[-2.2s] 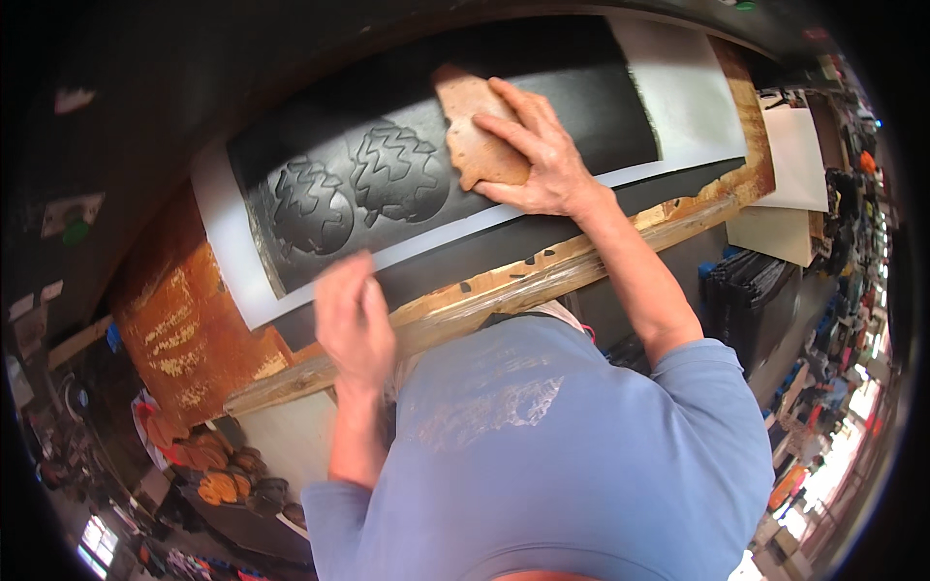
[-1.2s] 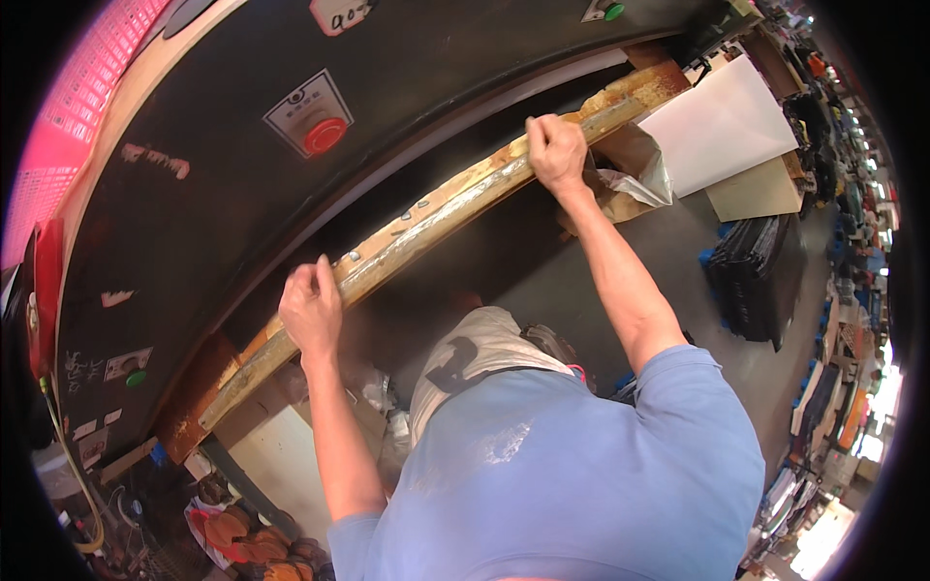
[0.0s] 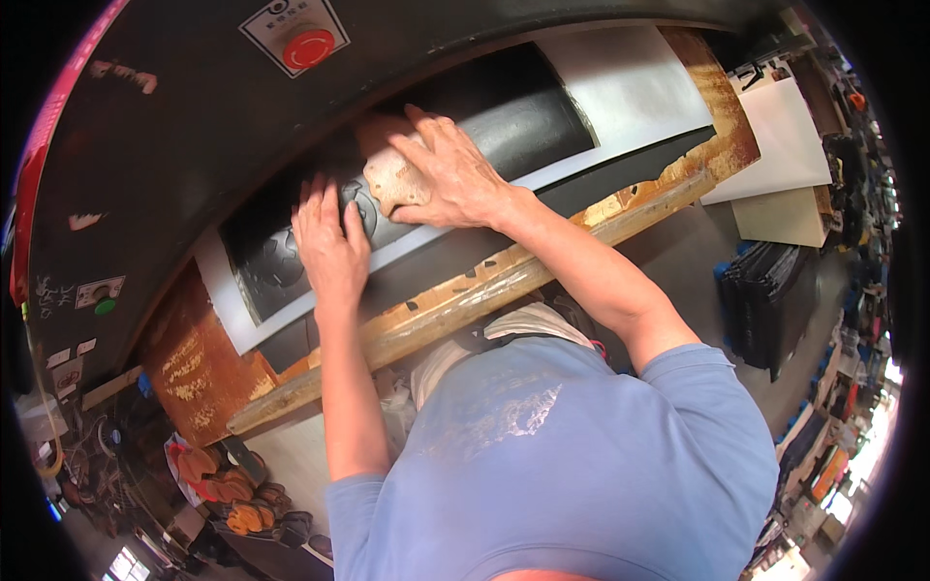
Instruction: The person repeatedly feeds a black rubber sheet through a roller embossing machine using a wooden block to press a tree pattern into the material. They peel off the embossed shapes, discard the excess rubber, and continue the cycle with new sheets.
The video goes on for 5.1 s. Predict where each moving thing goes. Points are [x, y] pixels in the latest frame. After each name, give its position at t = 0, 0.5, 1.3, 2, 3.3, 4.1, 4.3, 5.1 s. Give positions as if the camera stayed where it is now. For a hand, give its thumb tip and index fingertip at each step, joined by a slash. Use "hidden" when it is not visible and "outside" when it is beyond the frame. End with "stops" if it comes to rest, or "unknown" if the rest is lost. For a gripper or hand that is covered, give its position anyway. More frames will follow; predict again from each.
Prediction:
wooden die block: [394, 168] [474, 116] [456, 132] hidden [483, 166] [499, 208] [546, 201] [546, 158]
sliding wooden press table: [458, 290] [458, 290] [470, 273] [474, 243] [501, 261] [533, 345] stops
left hand: [349, 207]/[336, 183] [339, 213]/[324, 186] [419, 293]/[418, 281] [405, 271]/[402, 277] [416, 296]/[406, 315] [427, 246]/[420, 233] [422, 247]/[415, 235] [419, 248]/[419, 241]
right hand: [401, 208]/[396, 138] [472, 165]/[462, 97] [463, 175]/[459, 96] [718, 41]/[705, 49] [615, 188]/[620, 195] [513, 248]/[499, 181] [581, 218]/[529, 185] [518, 204]/[566, 132]

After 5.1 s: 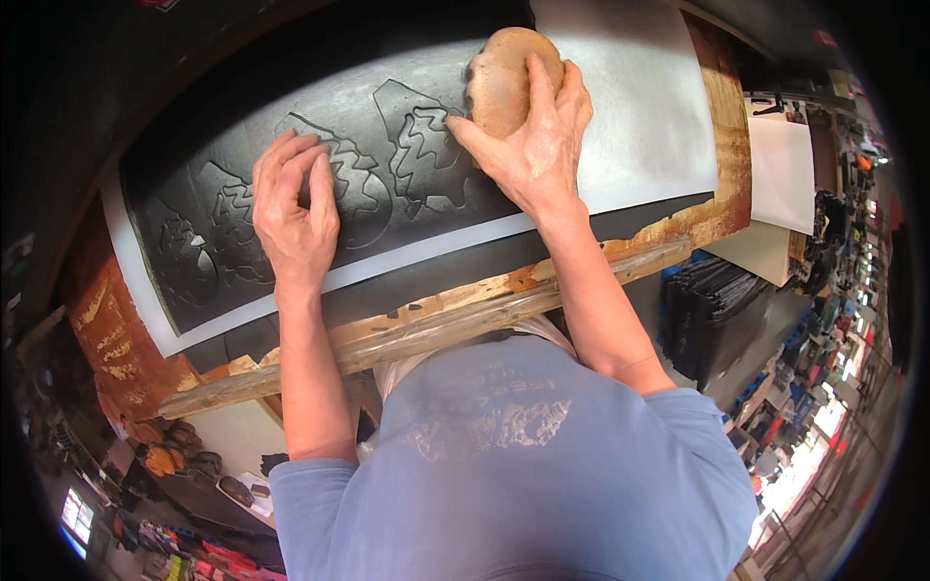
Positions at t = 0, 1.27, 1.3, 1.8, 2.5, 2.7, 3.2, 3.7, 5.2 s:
wooden die block: [509, 84] [480, 69] [480, 68] [509, 81] hidden hidden hidden [479, 57] [617, 125]
sliding wooden press table: [443, 305] [443, 305] [443, 305] [465, 279] [465, 268] [474, 262] [434, 278] [420, 304] [328, 342]
left hand: [321, 161]/[323, 151] [313, 159]/[317, 150] [311, 159]/[316, 151] [425, 300]/[425, 301] [417, 274]/[403, 289] [422, 273]/[405, 288] [441, 283]/[426, 298] [464, 296]/[445, 311] [155, 210]/[158, 196]
right hand: [459, 128]/[541, 58] [476, 117]/[479, 41] [474, 118]/[479, 42] [533, 122]/[551, 84] [611, 201]/[611, 207] [607, 195]/[606, 203] [617, 193]/[617, 199] [467, 95]/[483, 23] [171, 212]/[183, 192]

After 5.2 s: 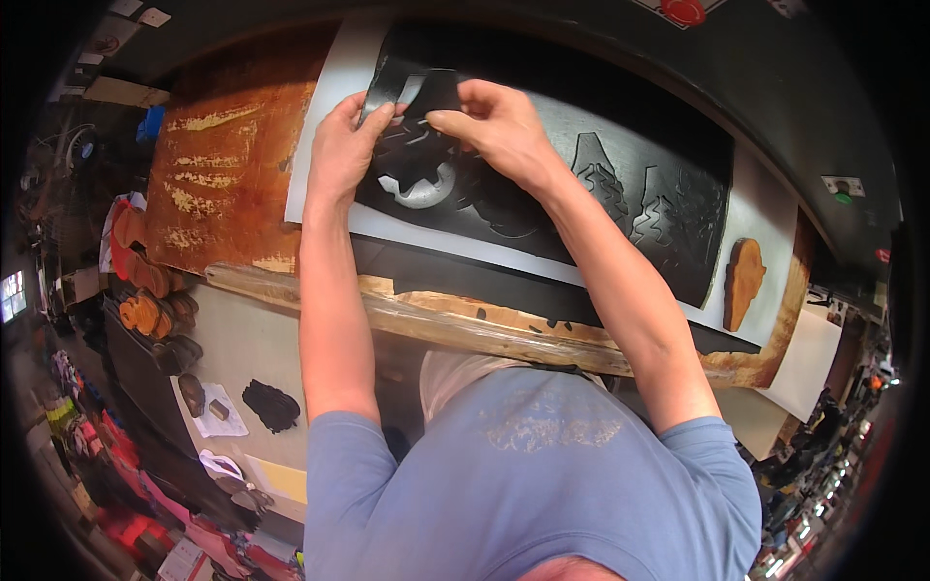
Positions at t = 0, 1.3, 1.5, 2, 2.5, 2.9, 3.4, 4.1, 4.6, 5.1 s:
bunch of black rubber cut-outs: [414, 134] [527, 127] [517, 123] [596, 158] [529, 161] [523, 153] [534, 177] [512, 172] [647, 181] [594, 195]
left hand: [391, 105]/[390, 95] [475, 168]/[472, 150] [466, 167]/[460, 161] [437, 170]/[442, 150] [447, 163]/[431, 147] [455, 155]/[430, 143] [452, 127]/[435, 126] [495, 128]/[490, 106] [440, 134]/[434, 110] [547, 151]/[543, 149]
right hand: [429, 123]/[435, 114] [573, 106]/[575, 114] [563, 105]/[560, 111] [641, 121]/[637, 111] [552, 129]/[553, 128] [544, 119]/[547, 120] [543, 129]/[533, 126] [513, 146]/[516, 135] [673, 164]/[665, 145] [604, 177]/[622, 156]

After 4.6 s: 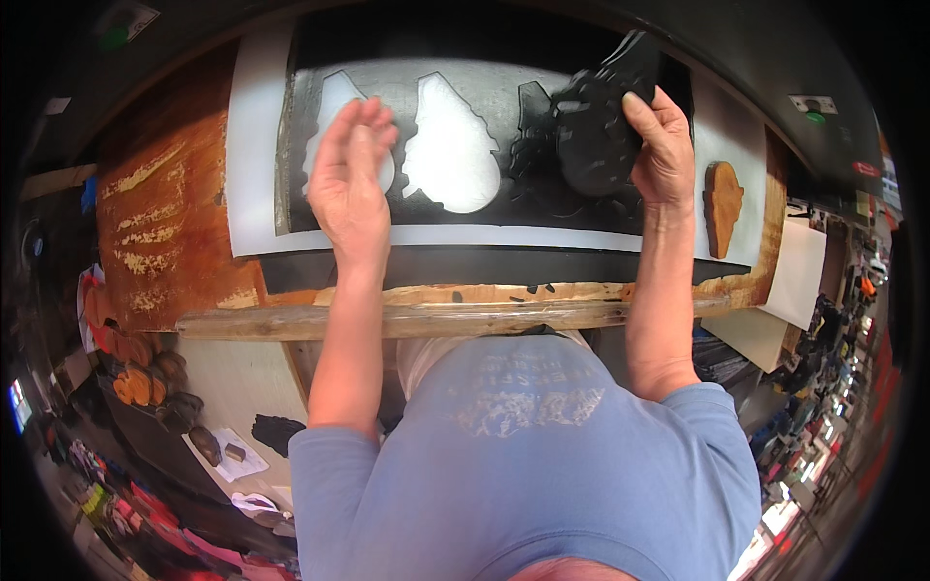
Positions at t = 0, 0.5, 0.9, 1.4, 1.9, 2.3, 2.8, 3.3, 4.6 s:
bunch of black rubber cut-outs: [603, 123] [549, 148] [552, 149] [591, 202] [627, 167] [618, 167] [640, 189] [722, 176] [715, 195]
left hand: [369, 123]/[358, 99] [488, 113]/[484, 111] [520, 116]/[514, 112] [479, 137]/[450, 108] [572, 134]/[557, 135] [587, 131]/[583, 128] [577, 136]/[571, 129] [612, 135]/[595, 135] [672, 253]/[685, 208]
right hand: [629, 101]/[616, 83] [555, 128]/[571, 102] [556, 124]/[573, 96] [582, 212]/[608, 187] [634, 151]/[634, 120] [615, 150]/[625, 117] [633, 204]/[650, 164] [734, 175]/[742, 149] [724, 205]/[709, 196]

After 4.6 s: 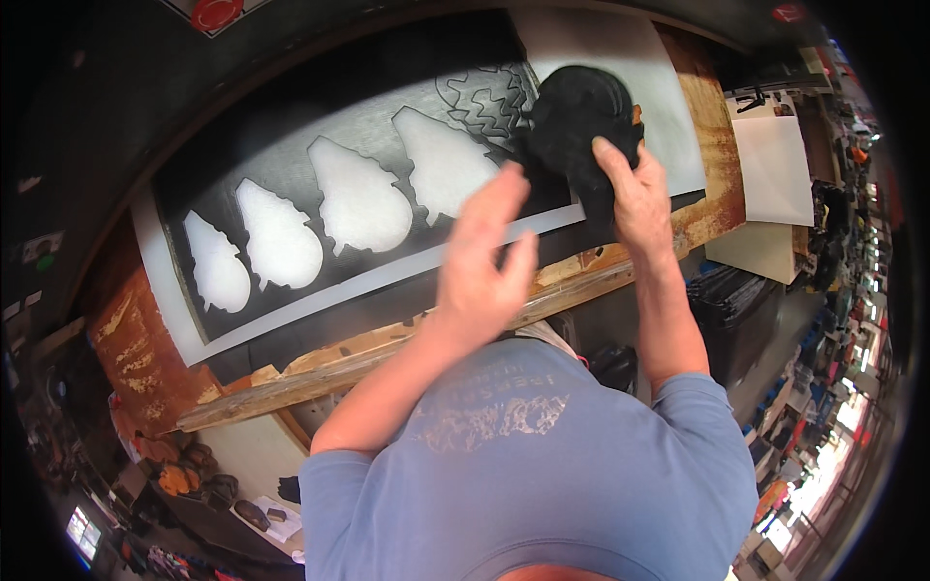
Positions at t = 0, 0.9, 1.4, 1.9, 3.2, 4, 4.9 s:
bunch of black rubber cut-outs: [581, 134] [492, 90] [501, 88] [552, 76] [711, 58] [455, 159] [407, 224]
left hand: [533, 233]/[523, 175] [447, 123]/[464, 118] [447, 113]/[473, 107] [447, 125]/[470, 119] [549, 141]/[546, 113] [438, 180]/[431, 149] [372, 254]/[350, 226]
right hand: [596, 140]/[579, 138] [491, 116]/[508, 73] [492, 115]/[512, 67] [562, 75]/[560, 66] [720, 68]/[713, 58] [473, 183]/[471, 143] [439, 175]/[420, 163]

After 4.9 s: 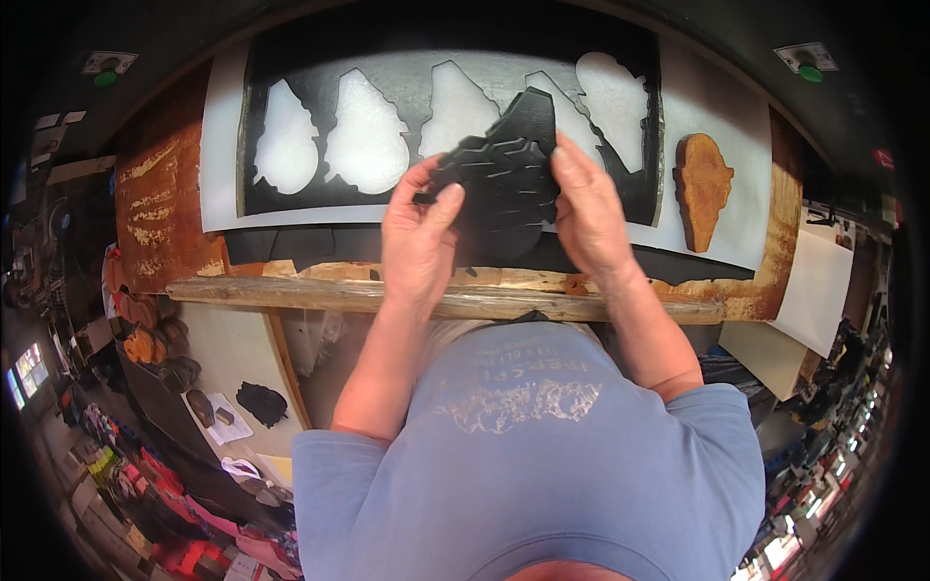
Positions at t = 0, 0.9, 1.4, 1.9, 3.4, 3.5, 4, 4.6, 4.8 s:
wooden die block: [703, 186] [703, 186] [703, 186] [703, 186] [693, 165] [693, 165] [706, 170] [311, 110] [267, 126]
black rubber sheet: [436, 109] [436, 109] [436, 109] [436, 109] [434, 115] [431, 120] [421, 155] [415, 159] [405, 149]
bunch of black rubber cut-outs: [501, 177] [320, 271] [269, 398] [248, 405] stops
left hand: [457, 189]/[443, 155] [307, 295]/[297, 270] [270, 413]/[270, 409] [229, 382]/[225, 378] [409, 223]/[397, 196] [402, 229]/[395, 202] [422, 315]/[420, 284] [257, 160]/[253, 143] [251, 154]/[244, 129]
right hand: [551, 146]/[530, 129] [378, 173]/[369, 150] [390, 110]/[397, 97] [356, 154]/[355, 145] [675, 171]/[712, 137] [675, 171]/[711, 137] [692, 173]/[721, 143] [312, 146]/[348, 63] [280, 158]/[286, 71]

